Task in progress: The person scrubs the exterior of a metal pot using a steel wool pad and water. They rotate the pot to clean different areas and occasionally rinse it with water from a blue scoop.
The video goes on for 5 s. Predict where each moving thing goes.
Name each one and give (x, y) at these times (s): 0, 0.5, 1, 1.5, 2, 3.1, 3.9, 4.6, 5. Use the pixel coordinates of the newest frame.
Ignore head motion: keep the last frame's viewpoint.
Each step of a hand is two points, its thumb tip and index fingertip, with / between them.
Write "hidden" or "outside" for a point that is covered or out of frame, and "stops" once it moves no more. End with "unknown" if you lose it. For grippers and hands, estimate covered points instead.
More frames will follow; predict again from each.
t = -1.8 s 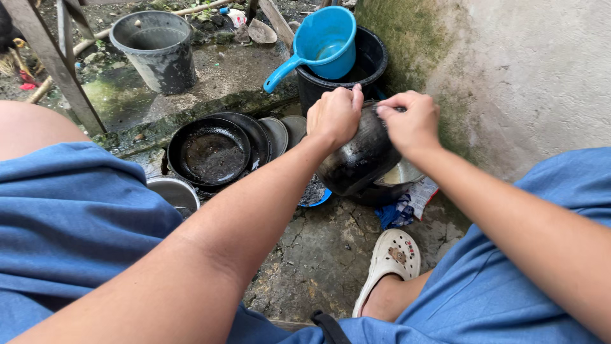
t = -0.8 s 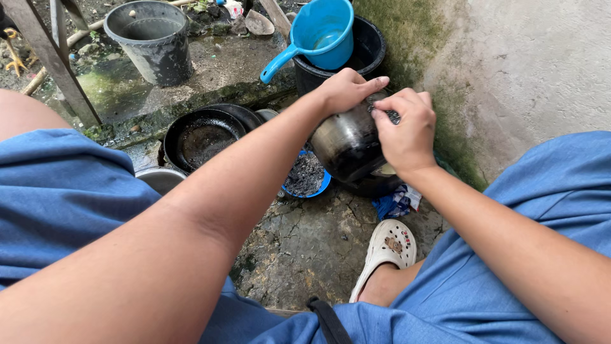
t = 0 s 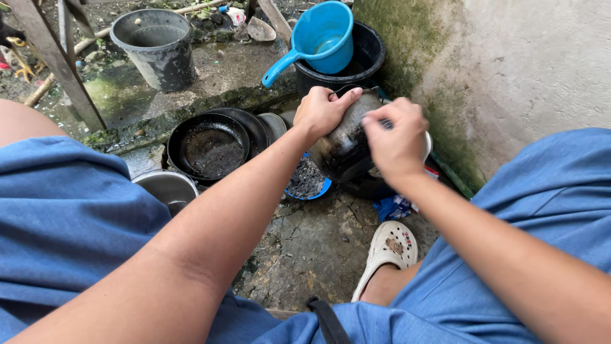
steel wool pad: (384, 124) (390, 122) (394, 125) (395, 129) (402, 134) (386, 124) (384, 123) (397, 120) (391, 111)
right hand: (372, 120)/(375, 119) (380, 119)/(384, 118) (386, 116)/(390, 115) (387, 111)/(390, 110) (389, 114)/(391, 113) (378, 115)/(384, 113) (381, 116)/(383, 112) (386, 103)/(388, 100) (384, 97)/(386, 97)

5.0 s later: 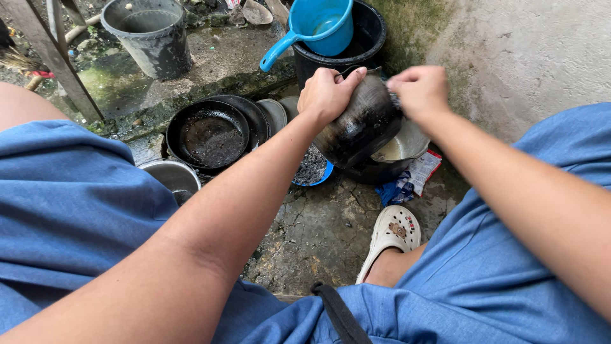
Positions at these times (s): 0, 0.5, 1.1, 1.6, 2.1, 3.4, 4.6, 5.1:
steel wool pad: (395, 97) (400, 100) (397, 102) (379, 91) (396, 102) (405, 119) stops
left hand: (365, 69)/(340, 95) (354, 62)/(343, 89) (356, 65)/(343, 93) (344, 65)/(337, 92) (367, 58)/(349, 80) (378, 79)/(353, 83) (375, 81)/(359, 96) (372, 80)/(359, 93)
right hand: (388, 83)/(390, 83) (389, 79)/(389, 77) (392, 87)/(393, 84) (376, 83)/(380, 83) (384, 101)/(389, 97) (402, 104)/(403, 104) (396, 97)/(397, 97) (397, 103)/(399, 101)

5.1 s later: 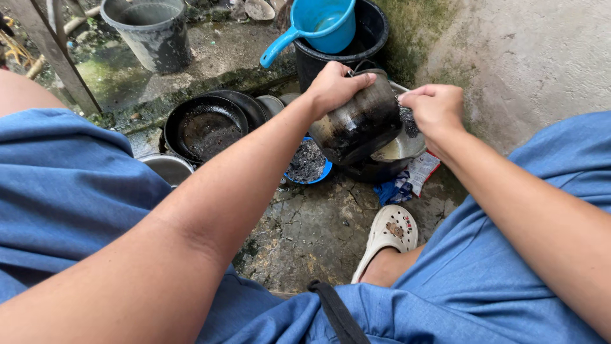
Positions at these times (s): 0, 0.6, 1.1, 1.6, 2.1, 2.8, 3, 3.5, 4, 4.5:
steel wool pad: (408, 118) (396, 111) (401, 110) (412, 119) (404, 108) (400, 98) (401, 105) (400, 103) (397, 105) (394, 102)
left hand: (375, 77)/(361, 90) (375, 76)/(364, 91) (376, 75)/(362, 91) (378, 75)/(360, 89) (378, 74)/(359, 86) (377, 74)/(357, 80) (381, 71)/(353, 67) (382, 70)/(352, 63) (382, 69)/(353, 63) (383, 69)/(358, 68)
right hand: (400, 101)/(402, 100) (391, 102)/(396, 101) (396, 96)/(401, 94) (405, 99)/(406, 99) (401, 94)/(404, 93) (383, 96)/(388, 94) (397, 94)/(399, 94) (386, 100)/(390, 101) (386, 102)/(391, 102) (379, 103)/(387, 103)

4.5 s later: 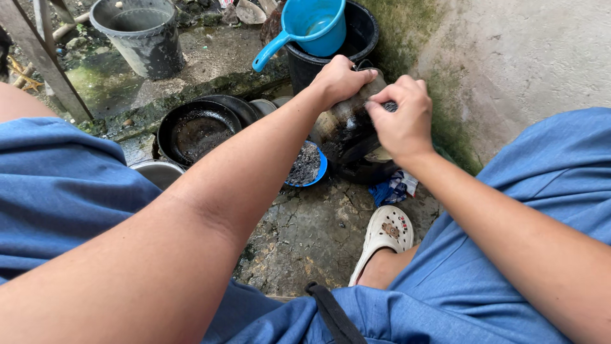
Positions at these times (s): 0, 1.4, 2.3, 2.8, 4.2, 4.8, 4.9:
steel wool pad: (387, 106) (393, 111) (389, 102) (389, 99) (393, 86) (385, 94) (379, 86)
left hand: (375, 74)/(351, 73) (375, 75)/(347, 69) (375, 76)/(348, 70) (375, 76)/(348, 72) (374, 68)/(357, 90) (361, 60)/(359, 89) (362, 57)/(358, 85)
right hand: (373, 107)/(380, 107) (388, 98)/(392, 99) (381, 93)/(387, 93) (377, 95)/(382, 96) (378, 82)/(383, 81) (377, 81)/(379, 81) (371, 82)/(376, 81)

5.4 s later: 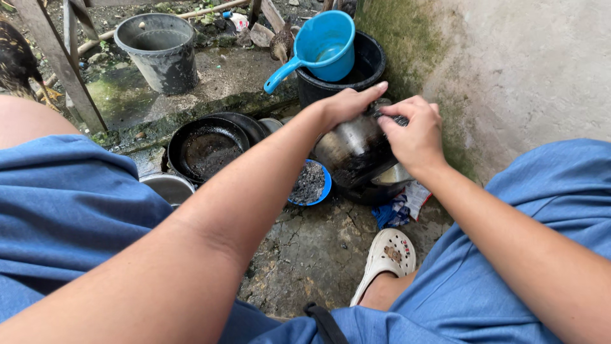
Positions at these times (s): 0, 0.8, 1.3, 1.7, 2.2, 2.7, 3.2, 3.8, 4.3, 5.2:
soot-blackened metal pot: (355, 146) (343, 147) (340, 151) (343, 150) (341, 150) (341, 150) (337, 150) (344, 149) stops
steel wool pad: (393, 119) (401, 122) (385, 138) (392, 148) (386, 145) (379, 142) (378, 141) (388, 144) stops
left hand: (381, 87)/(361, 108) (341, 96)/(335, 108) (348, 100)/(346, 114) (351, 103)/(346, 119) (353, 104)/(348, 120) (351, 103)/(347, 115) (351, 103)/(345, 117) (354, 104)/(346, 120) (355, 105)/(348, 121) (351, 102)/(347, 116)
right hand: (384, 121)/(385, 112) (392, 120)/(391, 115) (379, 126)/(379, 122) (379, 129)/(379, 124) (378, 130)/(378, 125) (374, 133)/(375, 130) (369, 136)/(372, 134) (375, 128)/(376, 126) stops

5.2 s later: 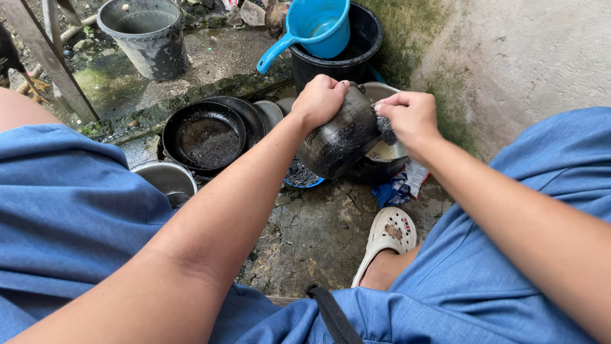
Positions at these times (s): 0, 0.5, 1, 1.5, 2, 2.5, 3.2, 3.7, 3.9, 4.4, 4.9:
soot-blackened metal pot: (339, 131) (336, 133) (333, 133) (337, 132) (354, 117) (354, 124) (353, 128) stops
steel wool pad: (387, 128) (373, 123) (372, 120) (373, 128) (406, 111) (405, 127) (392, 126) (399, 128) (403, 130) (400, 130) (396, 128)
left hand: (347, 84)/(343, 99) (344, 83)/(340, 96) (343, 82)/(339, 95) (346, 85)/(340, 101) (355, 74)/(342, 101) (355, 80)/(339, 108) (360, 82)/(342, 107) (364, 82)/(347, 105) (363, 80)/(346, 106) (362, 80)/(344, 106) (367, 85)/(350, 108)
right hand: (375, 110)/(376, 107) (368, 115)/(370, 111) (362, 116)/(365, 112) (365, 121)/(367, 117) (394, 92)/(394, 90) (398, 103)/(398, 101) (390, 111)/(391, 107) (391, 110)/(393, 108) (394, 111)/(395, 107) (396, 112)/(398, 111) (392, 111)/(393, 109)

